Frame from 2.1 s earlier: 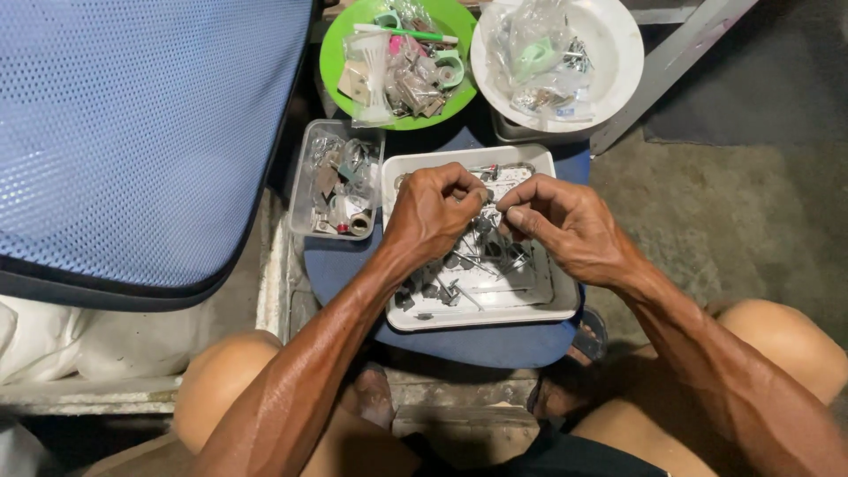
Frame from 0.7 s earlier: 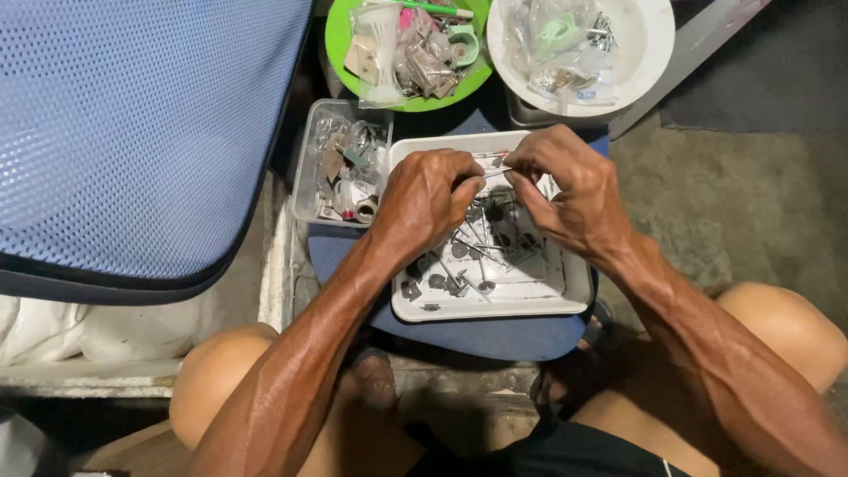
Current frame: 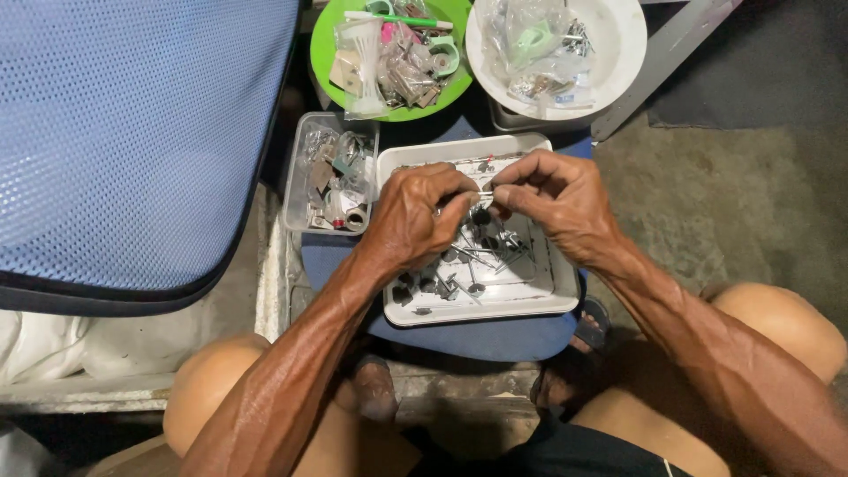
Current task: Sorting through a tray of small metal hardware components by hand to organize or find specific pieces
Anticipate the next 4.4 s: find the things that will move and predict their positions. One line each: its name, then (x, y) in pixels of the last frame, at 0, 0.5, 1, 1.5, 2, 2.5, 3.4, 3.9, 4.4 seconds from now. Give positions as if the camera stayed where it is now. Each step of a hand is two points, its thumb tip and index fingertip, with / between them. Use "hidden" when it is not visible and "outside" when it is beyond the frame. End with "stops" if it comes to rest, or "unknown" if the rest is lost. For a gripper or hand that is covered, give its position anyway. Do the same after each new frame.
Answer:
silver roofing nail: hidden hidden hidden (480, 222) (476, 207) (479, 206) (479, 193) (475, 190) (471, 204)
left hand: (472, 193)/(479, 194) (484, 186)/(482, 184) (431, 180)/(439, 184) (443, 229)/(440, 232) (457, 200)/(461, 196) (464, 198)/(471, 196) (456, 192)/(464, 189) (425, 225)/(425, 226) (454, 202)/(465, 197)
right hand: (494, 197)/(493, 181) (490, 187)/(487, 184) (511, 206)/(513, 207) (495, 225)/(499, 226) (494, 216)/(500, 220) (490, 210)/(497, 215) (485, 189)/(498, 176) (495, 196)/(495, 187) (484, 211)/(478, 204)

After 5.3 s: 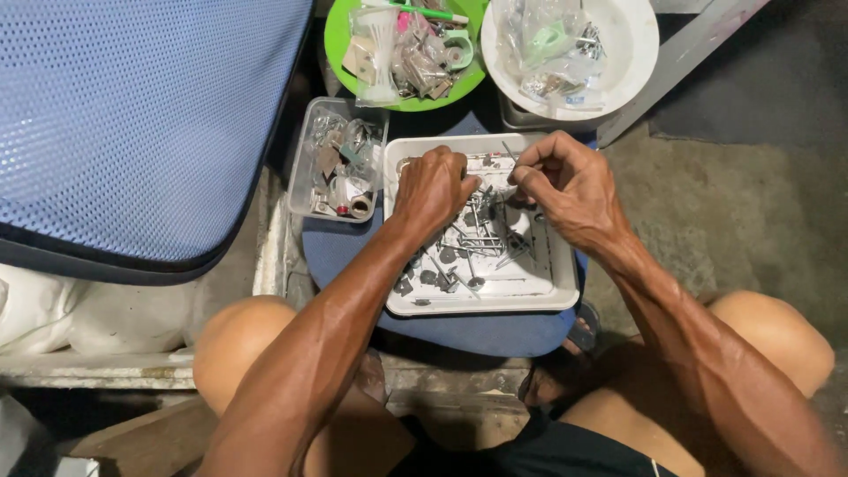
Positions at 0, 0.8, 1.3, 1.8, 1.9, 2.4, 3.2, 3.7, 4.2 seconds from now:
silver roofing nail: (511, 155) (514, 167) (507, 175) (494, 186) (491, 185) (499, 184) (517, 175) hidden hidden
dark rubber washer: hidden hidden (488, 160) (487, 167) (485, 168) (503, 185) (519, 181) hidden hidden
left hand: (476, 183)/(461, 185) (465, 178)/(459, 179) (484, 164)/(491, 160) (478, 171)/(485, 160) (476, 175)/(485, 166) (481, 189)/(497, 179) (434, 194)/(429, 192) (443, 202)/(432, 189) (466, 191)/(471, 186)
right hand: (520, 170)/(519, 165) (520, 183)/(519, 176) (519, 193)/(518, 181) (505, 204)/(499, 195) (505, 204)/(499, 193) (506, 196)/(515, 185) (489, 229)/(499, 236) (496, 212)/(503, 210) (508, 197)/(505, 184)

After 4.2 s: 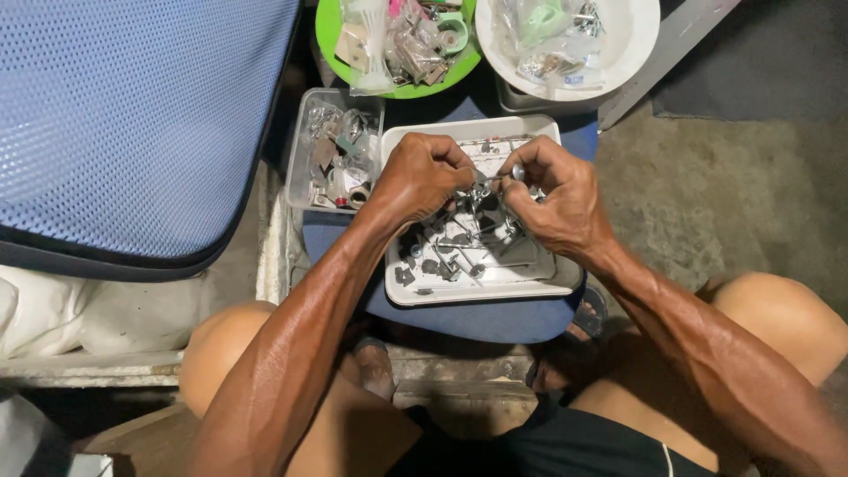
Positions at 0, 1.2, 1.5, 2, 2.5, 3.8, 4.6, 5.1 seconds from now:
silver roofing nail: hidden hidden hidden (499, 185) (482, 187) hidden hidden hidden
left hand: (467, 178)/(472, 172) (436, 205)/(444, 208) (428, 207)/(435, 210) (464, 191)/(473, 183) (459, 195)/(470, 187) (434, 230)/(426, 230) (487, 197)/(476, 182) (481, 177)/(473, 177)
right hand: (510, 182)/(507, 168) (493, 222)/(479, 217) (478, 226)/(476, 221) (498, 193)/(502, 181) (491, 192)/(481, 185) (495, 225)/(489, 220) (497, 183)/(490, 172) (496, 182)/(484, 169)

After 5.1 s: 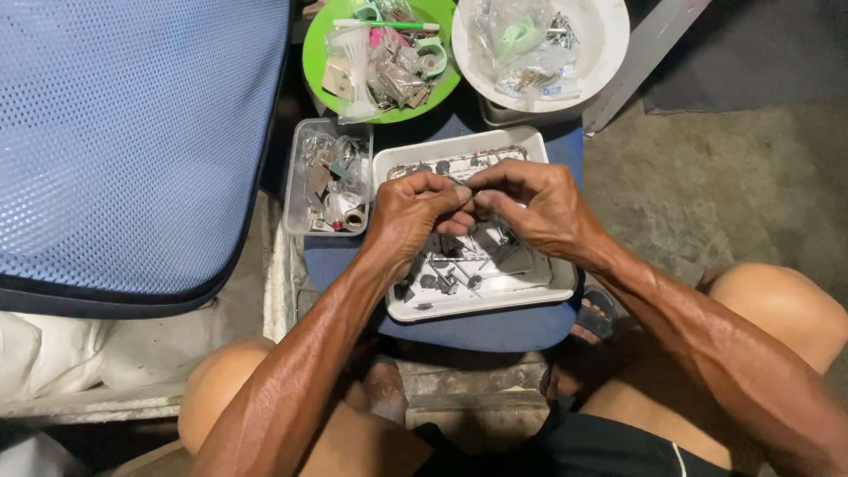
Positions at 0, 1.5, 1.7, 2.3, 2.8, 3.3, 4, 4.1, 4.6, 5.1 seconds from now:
silver roofing nail: (472, 193) (494, 179) hidden hidden hidden hidden hidden hidden hidden hidden
silver roofing nail: hidden hidden hidden (490, 189) (493, 177) (473, 186) hidden hidden hidden hidden
left hand: (467, 192)/(461, 191) (435, 189)/(442, 183) (437, 202)/(451, 196) (441, 193)/(447, 191) (470, 194)/(469, 189) (467, 184)/(470, 176) (430, 181)/(440, 183) (430, 188)/(439, 192) (413, 221)/(417, 223) (426, 216)/(424, 217)
right hand: (480, 196)/(468, 184) (503, 181)/(504, 175) (497, 223)/(500, 206) (501, 195)/(494, 179) (499, 173)/(504, 153) (474, 199)/(468, 177) (515, 225)/(511, 214) (524, 234)/(518, 216) (511, 212)/(515, 199) (508, 210)/(504, 198)

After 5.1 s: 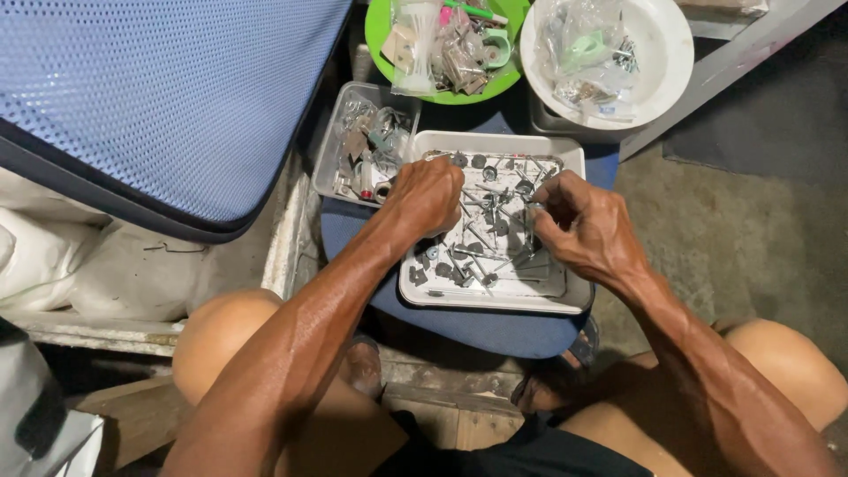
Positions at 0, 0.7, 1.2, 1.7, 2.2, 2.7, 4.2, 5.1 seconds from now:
silver roofing nail: (533, 203) (514, 200) (501, 195) (513, 202) (534, 181) hidden hidden hidden
dark rubber washer: hidden (490, 199) (492, 194) (512, 202) (524, 188) hidden hidden hidden
left hand: (448, 206)/(445, 206) (492, 197)/(489, 194) (488, 192)/(489, 191) (505, 190)/(515, 195) (454, 211)/(453, 210) (473, 188)/(479, 189) (531, 165)/(543, 110) (500, 224)/(498, 225)
right hand: (541, 214)/(540, 201) (523, 216)/(524, 192) (518, 216)/(519, 197) (513, 214)/(515, 194) (537, 208)/(535, 192) (523, 216)/(525, 207) (561, 177)/(561, 152) (561, 237)/(563, 233)

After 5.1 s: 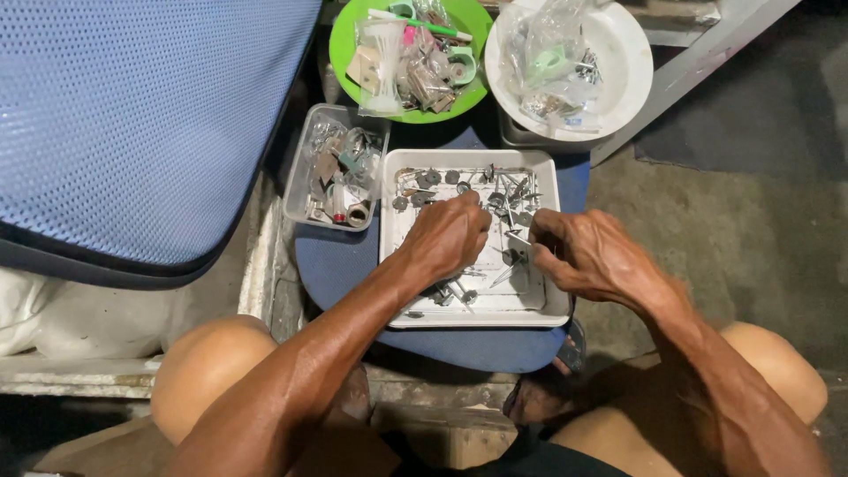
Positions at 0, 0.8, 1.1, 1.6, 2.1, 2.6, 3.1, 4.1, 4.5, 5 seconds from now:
silver roofing nail: (519, 240) (503, 220) (489, 202) (525, 203) hidden hidden hidden hidden hidden hidden
silver roofing nail: hidden hidden hidden hidden hidden hidden hidden (496, 228) (493, 214) (507, 200)
left hand: (480, 238)/(477, 239) (490, 221)/(501, 221) (476, 198)/(485, 195) (446, 254)/(449, 257) (445, 263)/(447, 269) (459, 281)/(456, 275) (452, 290)/(453, 288) (483, 232)/(496, 227) (479, 219)/(489, 208) (453, 233)/(461, 230)
right hand: (539, 252)/(541, 246) (505, 232)/(509, 234) (498, 213)/(504, 193) (527, 210)/(527, 187) (531, 273)/(520, 268) (521, 271)/(520, 254) (520, 269)/(520, 256) (502, 233)/(499, 235) (492, 231)/(494, 208) (505, 207)/(513, 198)

